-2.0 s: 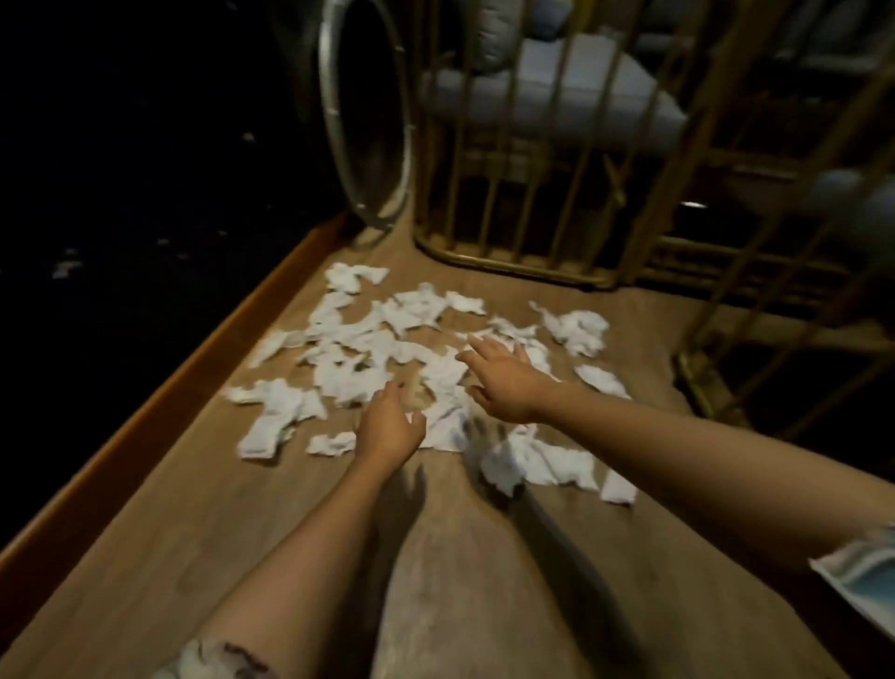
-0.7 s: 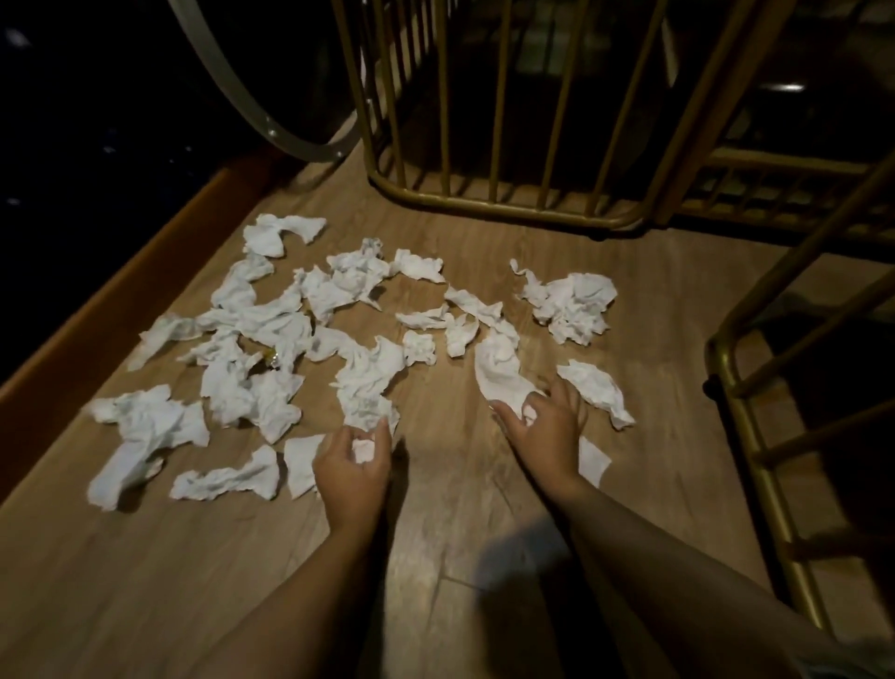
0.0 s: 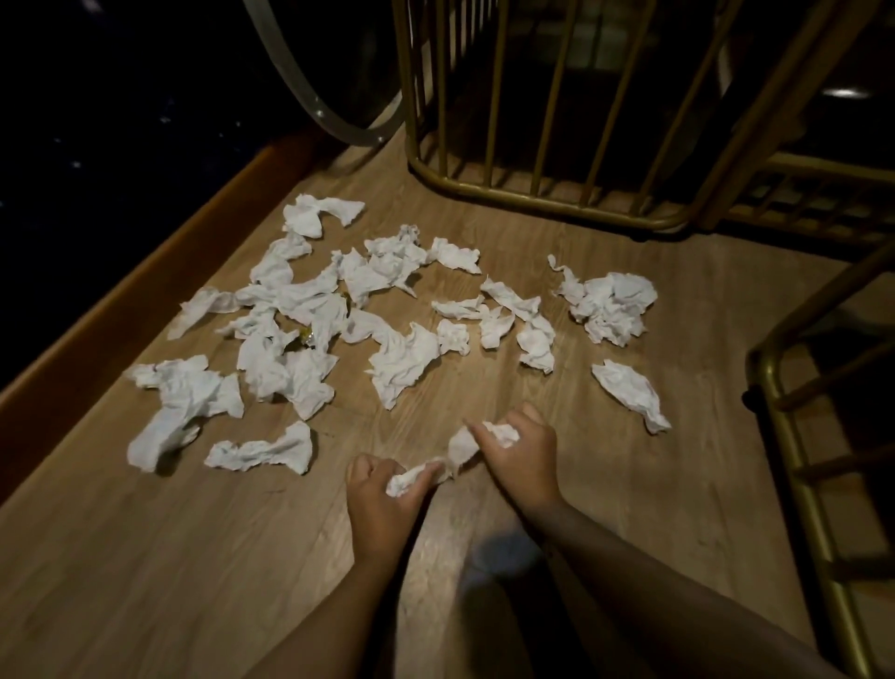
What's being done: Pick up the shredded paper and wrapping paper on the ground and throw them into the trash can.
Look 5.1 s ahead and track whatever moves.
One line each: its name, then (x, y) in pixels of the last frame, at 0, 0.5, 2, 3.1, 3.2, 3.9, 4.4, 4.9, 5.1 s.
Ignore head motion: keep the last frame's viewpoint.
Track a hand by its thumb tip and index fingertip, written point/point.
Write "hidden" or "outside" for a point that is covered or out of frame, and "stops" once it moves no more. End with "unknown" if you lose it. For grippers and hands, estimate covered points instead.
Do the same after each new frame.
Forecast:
crumpled white tissue: (408, 480) (413, 499) hidden hidden hidden hidden hidden hidden hidden
crumpled white tissue: (478, 440) (487, 484) hidden hidden hidden hidden hidden hidden hidden
crumpled white tissue: (182, 403) (182, 403) (182, 403) (182, 403) (182, 403) (182, 403) (236, 467) (209, 518) (202, 517)
crumpled white tissue: (289, 372) (289, 372) (289, 372) (289, 372) (289, 372) (289, 372) (286, 419) (315, 422) (314, 447)
left hand: (436, 466)/(414, 482) (434, 500)/(422, 486) unknown
right hand: (474, 422)/(499, 440) (473, 502)/(487, 466) unknown

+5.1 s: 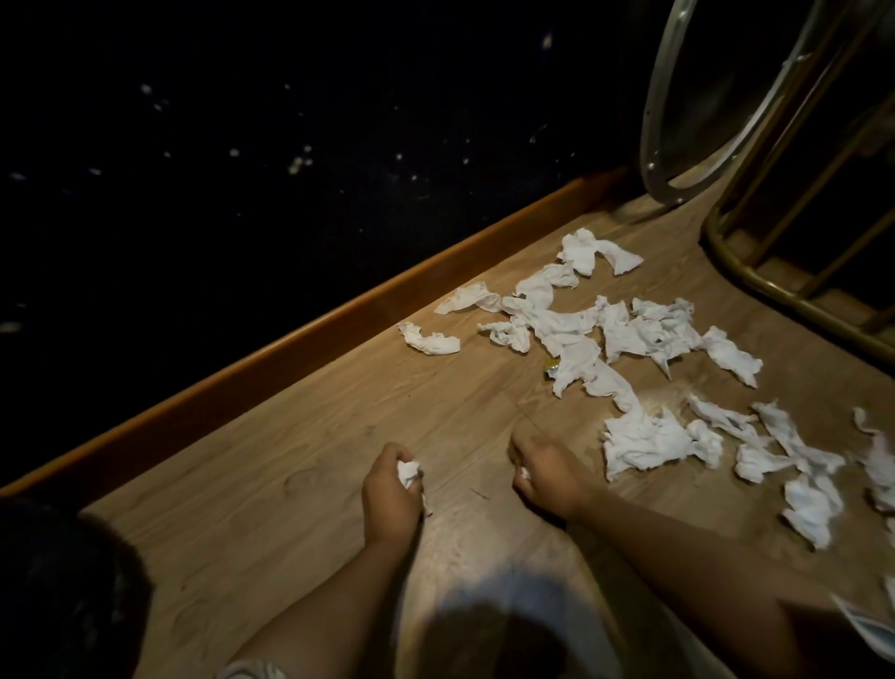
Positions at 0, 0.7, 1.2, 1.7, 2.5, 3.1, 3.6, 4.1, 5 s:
crumpled white tissue: (408, 473) (214, 308) outside outside hidden hidden hidden hidden hidden
crumpled white tissue: (523, 473) (300, 280) outside outside hidden hidden hidden hidden hidden
white tissue with yellow wrapper: (566, 340) (566, 340) (566, 340) (566, 340) (566, 340) (566, 340) (568, 334) (524, 393) (401, 398)
crumpled white tissue: (646, 438) (646, 438) (646, 438) (646, 438) (646, 438) (646, 438) (621, 431) (604, 440) (443, 321)
left hand: (413, 480)/(417, 462) (228, 348)/(201, 304) outside outside (296, 329)/(293, 294) (576, 396)/(555, 370) (580, 365)/(560, 341) (521, 407)/(515, 400) (406, 388)/(392, 389)
right hand: (520, 468)/(515, 459) (258, 291)/(281, 266) outside outside (359, 264)/(380, 293) (631, 410)/(683, 379) (581, 430)/(595, 372) (586, 415)/(605, 433) (427, 325)/(434, 308)

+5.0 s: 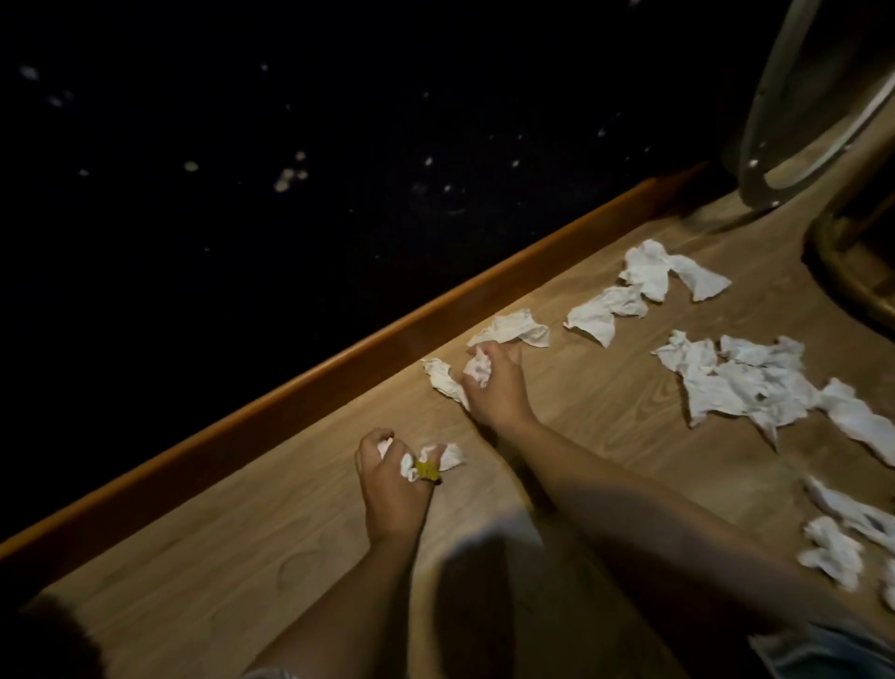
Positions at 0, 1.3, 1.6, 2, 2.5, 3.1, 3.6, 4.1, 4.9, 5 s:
white tissue with yellow wrapper: (424, 463) (359, 451) (144, 459) outside outside outside hidden hidden hidden hidden
crumpled white tissue: (478, 368) (477, 405) (343, 357) outside outside outside hidden hidden hidden hidden
left hand: (430, 450)/(414, 450) (390, 465)/(379, 453) (201, 382)/(226, 466) outside outside outside outside (519, 363)/(465, 248) outside outside
right hand: (458, 371)/(467, 349) (449, 418)/(464, 396) (267, 385)/(312, 376) outside outside outside outside (616, 315)/(647, 219) outside outside

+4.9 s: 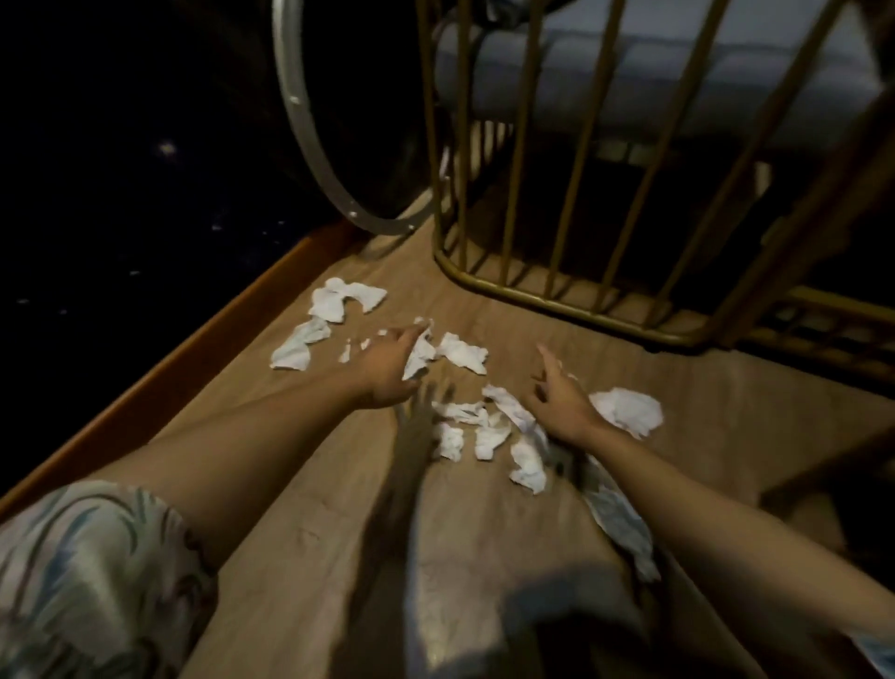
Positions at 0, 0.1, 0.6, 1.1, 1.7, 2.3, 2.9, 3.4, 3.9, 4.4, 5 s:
twisted white tissue scraps: (492, 427) (492, 427) (506, 434) (496, 431) (518, 438) (502, 451) (428, 422) (155, 427) outside hidden hidden
oblong white tissue wad: (622, 525) (622, 525) (620, 517) (638, 471) hidden hidden hidden hidden hidden hidden hidden
large crumpled white tissue: (628, 410) (628, 410) (628, 410) (628, 410) (593, 417) (580, 409) (495, 413) (236, 382) outside hidden outside
left hand: (427, 375)/(423, 317) (451, 384)/(448, 326) (550, 458)/(489, 408) (477, 450)/(486, 442) (525, 445)/(523, 421) (510, 449)/(516, 432) (437, 405)/(435, 432) (136, 437)/(154, 416) outside unknown
right hand: (514, 393)/(535, 340) (542, 413)/(566, 368) (599, 521)/(631, 515) (631, 461)/(639, 450) (562, 445)/(580, 434) (586, 409)/(588, 385) (491, 415)/(493, 408) (217, 388)/(226, 376) outside unknown

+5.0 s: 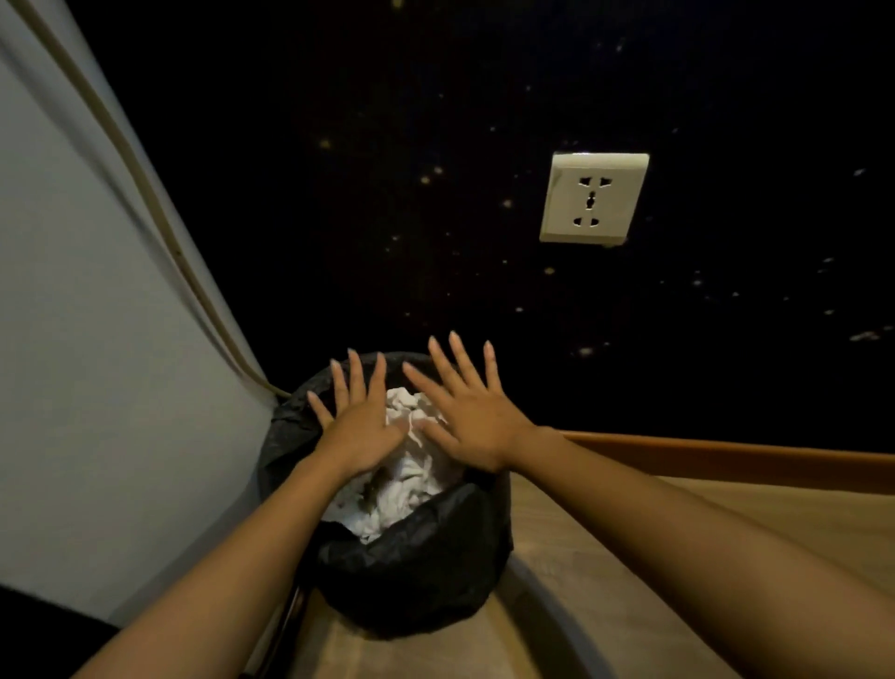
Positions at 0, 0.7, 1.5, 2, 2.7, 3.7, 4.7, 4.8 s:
left hand: (405, 414)/(378, 353) (889, 498)/(873, 493) outside outside outside outside outside outside
right hand: (413, 419)/(408, 361) outside outside outside outside outside outside outside

